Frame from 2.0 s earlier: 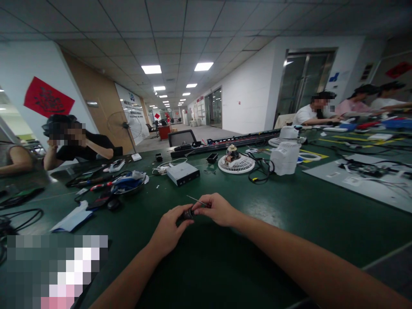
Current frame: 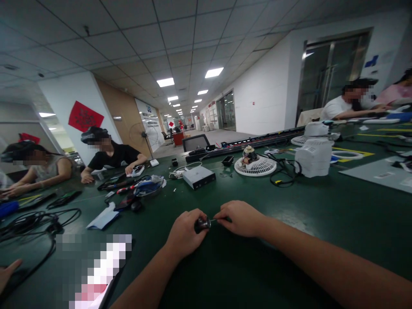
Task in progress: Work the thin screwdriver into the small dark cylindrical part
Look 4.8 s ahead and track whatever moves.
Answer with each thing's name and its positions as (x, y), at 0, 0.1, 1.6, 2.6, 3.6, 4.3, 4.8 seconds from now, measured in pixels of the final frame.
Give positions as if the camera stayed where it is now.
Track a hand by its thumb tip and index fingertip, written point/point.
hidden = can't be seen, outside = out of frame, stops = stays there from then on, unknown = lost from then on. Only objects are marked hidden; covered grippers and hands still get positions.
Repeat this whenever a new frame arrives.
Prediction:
thin screwdriver with amber handle: (220, 219) (219, 220) (219, 212) (221, 207) (220, 210) (219, 216) (221, 215)
small dark cylindrical tool with pointed tip: (200, 225) (201, 226) (194, 217) (204, 222) (201, 219) (200, 219) (203, 221)
left hand: (205, 230)/(207, 223) (205, 230)/(207, 224) (195, 219)/(200, 210) (211, 229)/(211, 209) (203, 223)/(204, 214) (204, 224)/(207, 215) (205, 225)/(210, 215)
right hand: (221, 223)/(215, 223) (221, 223)/(215, 224) (212, 224)/(215, 214) (214, 219)/(211, 216) (220, 215)/(215, 208) (222, 219)/(218, 220) (221, 218)/(218, 219)

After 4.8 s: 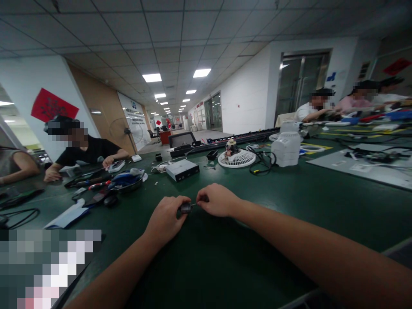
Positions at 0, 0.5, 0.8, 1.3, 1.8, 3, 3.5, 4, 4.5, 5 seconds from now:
thin screwdriver with amber handle: (201, 203) (198, 212) (196, 205) (198, 200) (197, 199) (200, 201) (200, 203) (200, 193) (199, 203) (198, 199)
small dark cylindrical tool with pointed tip: (183, 209) (175, 204) (177, 205) (184, 211) (182, 209) (182, 210) (177, 206) (183, 207) (183, 212) (184, 208)
small round dark cap: hidden (194, 229) (192, 221) (190, 208) (190, 208) hidden hidden (190, 201) (191, 204) (192, 207)
left hand: (184, 213)/(190, 203) (177, 208)/(179, 195) (181, 210)/(182, 193) (191, 217)/(191, 196) (191, 213)/(190, 194) (185, 213)/(190, 201) (182, 208)/(183, 197) (190, 211)/(186, 196) (191, 218)/(193, 205) (191, 214)/(193, 204)
right hand: (200, 205)/(198, 206) (192, 226)/(193, 215) (194, 222)/(191, 215) (193, 208)/(193, 205) (190, 208)/(194, 203) (199, 203)/(199, 204) (195, 211)/(197, 207) (193, 204)/(192, 200) (194, 210)/(195, 207) (193, 211)/(197, 205)

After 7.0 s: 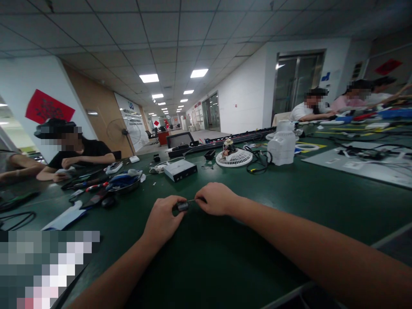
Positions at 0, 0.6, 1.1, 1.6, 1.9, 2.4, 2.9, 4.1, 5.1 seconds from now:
thin screwdriver with amber handle: (198, 200) (196, 198) (200, 191) (202, 197) (197, 200) (197, 199) (201, 193) (199, 196) (203, 197)
small dark cylindrical tool with pointed tip: (180, 208) (175, 205) (181, 207) (186, 212) (185, 210) (187, 209) (181, 200) (176, 207) (171, 205)
small round dark cap: hidden hidden (188, 202) hidden hidden hidden hidden (195, 213) (195, 213)
left hand: (183, 211)/(186, 202) (180, 209)/(181, 198) (189, 211)/(186, 200) (190, 217)/(190, 211) (187, 216)/(187, 212) (187, 215)/(183, 216) (183, 206)/(177, 209) (180, 207)/(179, 204) unknown
right hand: (199, 203)/(198, 204) (191, 203)/(189, 202) (190, 202)/(190, 200) (194, 212)/(192, 207) (189, 211)/(191, 206) (190, 208)/(194, 207) (196, 195)/(201, 201) (203, 200)/(196, 198) unknown

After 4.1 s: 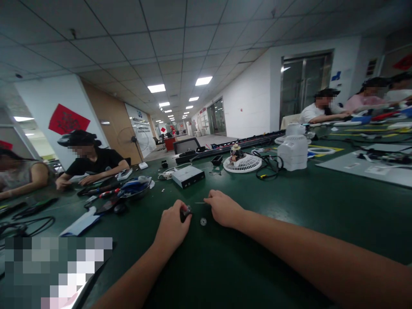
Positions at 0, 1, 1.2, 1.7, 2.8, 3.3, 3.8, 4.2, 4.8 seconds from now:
thin screwdriver with amber handle: (207, 203) (211, 205) (211, 205) (211, 205) (211, 205) (209, 203) (208, 208) (209, 212) (211, 206)
small round dark cap: (203, 221) (203, 221) (203, 221) (203, 221) (203, 221) (203, 221) (203, 221) (202, 216) (199, 207)

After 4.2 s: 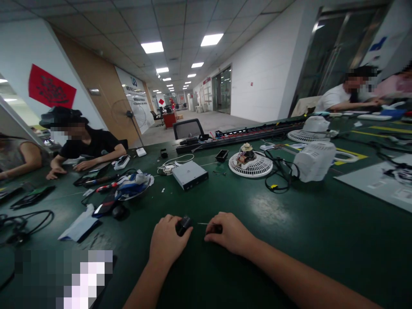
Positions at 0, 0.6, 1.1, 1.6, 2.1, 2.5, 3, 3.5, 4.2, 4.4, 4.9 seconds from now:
thin screwdriver with amber handle: (212, 226) (217, 223) (215, 218) (213, 225) (210, 216) (208, 220) (210, 220) (219, 230) (216, 224) stops
small dark cylindrical tool with pointed tip: (183, 226) (195, 233) (198, 235) (196, 236) (183, 221) (189, 226) (190, 226) (184, 224) (197, 237) (197, 238) (195, 230)
small round dark cap: (207, 237) (204, 228) (206, 231) (205, 234) (190, 219) (200, 225) (214, 233) (211, 232) (206, 232) (205, 231) (202, 227)
left hand: (189, 226)/(184, 221) (201, 237)/(203, 225) (199, 237)/(207, 229) (202, 239)/(206, 229) (188, 223)/(189, 216) (190, 228)/(194, 218) (192, 228)/(196, 219) (188, 225)/(188, 215) (203, 242)/(207, 228) (203, 242)/(207, 230) (198, 234)/(201, 225)
right hand: (207, 239)/(207, 235) (207, 226)/(203, 226) (208, 233)/(208, 229) (207, 234)/(205, 230) (212, 217)/(205, 215) (213, 221)/(206, 221) (215, 220)/(209, 221) (219, 248)/(216, 234) (208, 232)/(207, 231) (208, 235)/(209, 231) (208, 227)/(204, 221)

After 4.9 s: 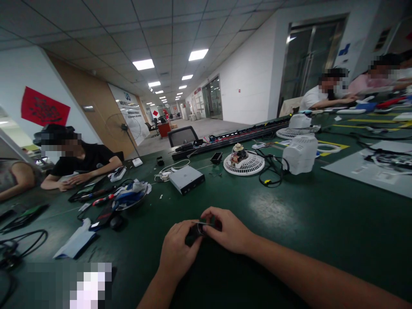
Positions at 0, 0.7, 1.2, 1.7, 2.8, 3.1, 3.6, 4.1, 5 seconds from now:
thin screwdriver with amber handle: (212, 225) (212, 220) (212, 226) (216, 216) (216, 227) (213, 226) (209, 227) (208, 232) (213, 230)
small dark cylindrical tool with pointed tip: (194, 232) (191, 230) (192, 233) (192, 232) (196, 235) (195, 232) (189, 224) (191, 225) (194, 227)
small round dark cap: (201, 228) hidden hidden (207, 233) (204, 227) (201, 227) (195, 221) (196, 222) (200, 226)
left hand: (198, 236)/(200, 226) (193, 234)/(197, 224) (192, 234)/(199, 224) (194, 234)/(198, 222) (202, 238)/(201, 220) (201, 234)/(200, 218) (192, 227)/(192, 213) (192, 228)/(194, 215) (196, 231)/(199, 218)
right hand: (207, 228)/(203, 222) (214, 223)/(208, 224) (215, 228)/(209, 228) (215, 222)/(216, 222) (208, 230)/(203, 230) (206, 230)/(201, 230) (203, 228)/(195, 222) (205, 232)/(198, 226) (208, 230)/(200, 225)

